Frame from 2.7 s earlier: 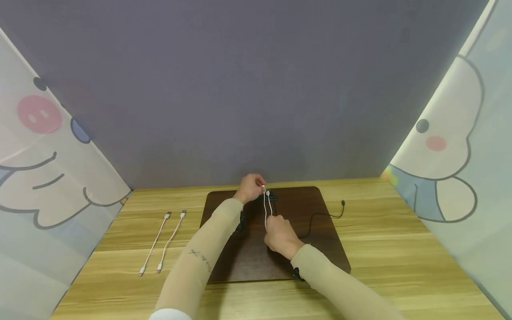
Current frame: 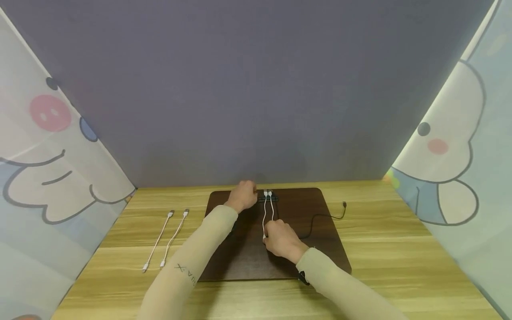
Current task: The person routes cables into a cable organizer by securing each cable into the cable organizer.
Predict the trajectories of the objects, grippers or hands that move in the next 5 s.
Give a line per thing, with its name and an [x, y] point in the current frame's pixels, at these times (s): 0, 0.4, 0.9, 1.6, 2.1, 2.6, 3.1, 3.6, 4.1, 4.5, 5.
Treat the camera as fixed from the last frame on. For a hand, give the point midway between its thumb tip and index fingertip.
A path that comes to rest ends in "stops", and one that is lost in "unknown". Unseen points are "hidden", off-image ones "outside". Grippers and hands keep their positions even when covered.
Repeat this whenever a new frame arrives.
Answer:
white USB cable: [173, 237] [173, 237] [173, 237] [173, 237] [173, 237] [170, 244] [178, 245] [185, 244] [198, 243] [209, 241] [217, 234]
left hand: [255, 196] [246, 204] [232, 208] [199, 208] [182, 211] [186, 214] [192, 215] [196, 213] [206, 208] [212, 202] [219, 195]
right hand: [265, 248] [261, 244] [249, 241] [231, 245] [224, 248] [212, 249] [201, 250] [194, 254] [189, 255] [193, 256] [206, 251]

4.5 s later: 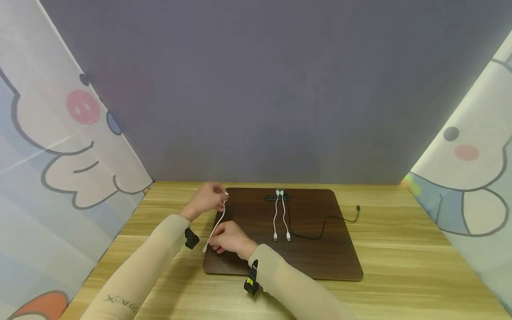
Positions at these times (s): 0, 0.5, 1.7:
white USB cable: [218, 223] [226, 220] [255, 214]
left hand: [224, 198] [231, 192] [255, 187]
right hand: [205, 248] [217, 244] [257, 240]

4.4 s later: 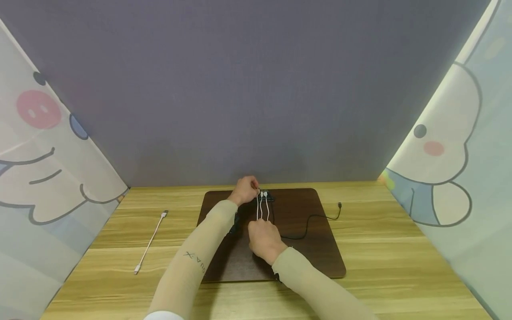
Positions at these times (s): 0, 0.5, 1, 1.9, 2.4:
left hand: [257, 192] [257, 192] [257, 193] [256, 190] [247, 195]

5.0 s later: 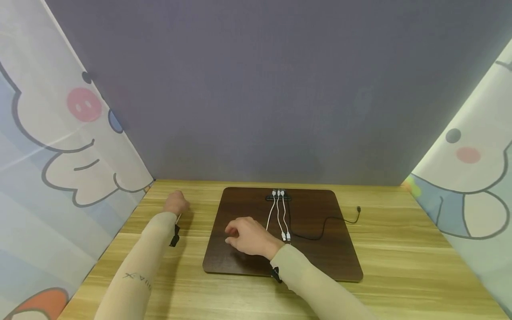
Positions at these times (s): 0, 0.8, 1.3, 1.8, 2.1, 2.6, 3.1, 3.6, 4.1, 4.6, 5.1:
white USB cable: [178, 219] [186, 231] [194, 229] [204, 226] [210, 223] [220, 215] [231, 211] [241, 207] [250, 204] [259, 204] [264, 205]
left hand: [180, 208] [196, 208] [203, 204] [210, 198] [214, 195] [222, 186] [231, 181] [241, 178] [254, 176] [262, 178] [267, 181]
right hand: [222, 241] [213, 246] [208, 244] [204, 238] [201, 241] [211, 237] [225, 235] [238, 233] [248, 229] [259, 230] [262, 230]

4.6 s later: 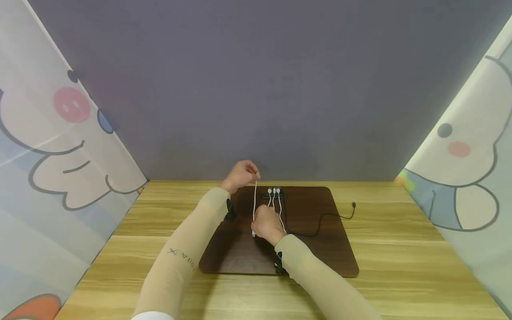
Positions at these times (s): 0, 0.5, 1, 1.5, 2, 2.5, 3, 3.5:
white USB cable: [255, 203] [260, 204] [264, 202] [265, 204] [265, 205] stops
left hand: [258, 176] [262, 180] [265, 184] [265, 188] stops

